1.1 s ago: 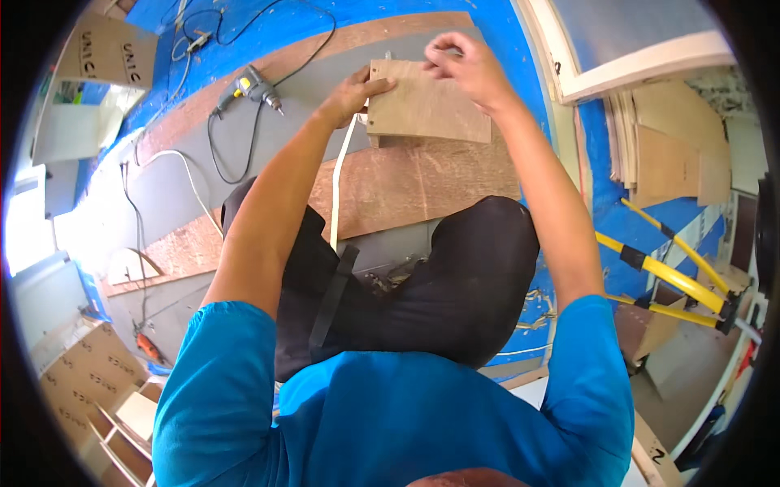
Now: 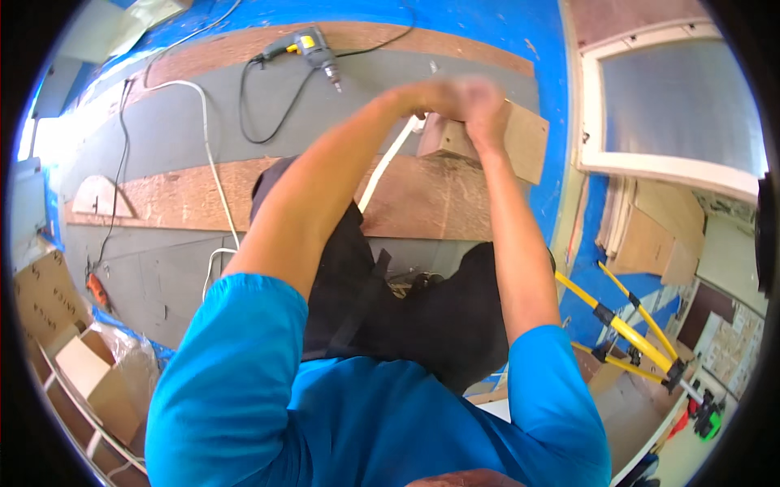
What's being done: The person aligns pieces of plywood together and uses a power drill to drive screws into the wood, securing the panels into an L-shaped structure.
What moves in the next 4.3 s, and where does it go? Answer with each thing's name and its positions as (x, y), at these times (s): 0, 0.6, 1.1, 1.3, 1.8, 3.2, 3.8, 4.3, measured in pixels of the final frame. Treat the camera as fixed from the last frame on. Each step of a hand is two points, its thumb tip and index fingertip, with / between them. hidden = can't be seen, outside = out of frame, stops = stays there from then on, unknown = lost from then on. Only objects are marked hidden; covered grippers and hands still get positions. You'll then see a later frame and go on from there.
grey and yellow corded power drill: (311, 46) (320, 58) (309, 45) (343, 12) (523, 52) (546, 76) stops
small metal screw: hidden hidden hidden hidden (460, 86) (456, 81) (453, 80) (517, 114)
left hand: (463, 116)/(458, 96) (295, 77)/(294, 60) (302, 60)/(306, 57) (321, 33)/(316, 18) (496, 32)/outside (513, 48)/(508, 14) (522, 53)/(508, 16) (513, 52)/(504, 35)
right hand: (466, 85)/(469, 84) (476, 97)/(481, 94) (462, 86)/(466, 85) (466, 89)/(471, 87) (464, 88)/(467, 85) (456, 83)/(458, 85) (452, 83)/(459, 86) (466, 87)/(466, 82)

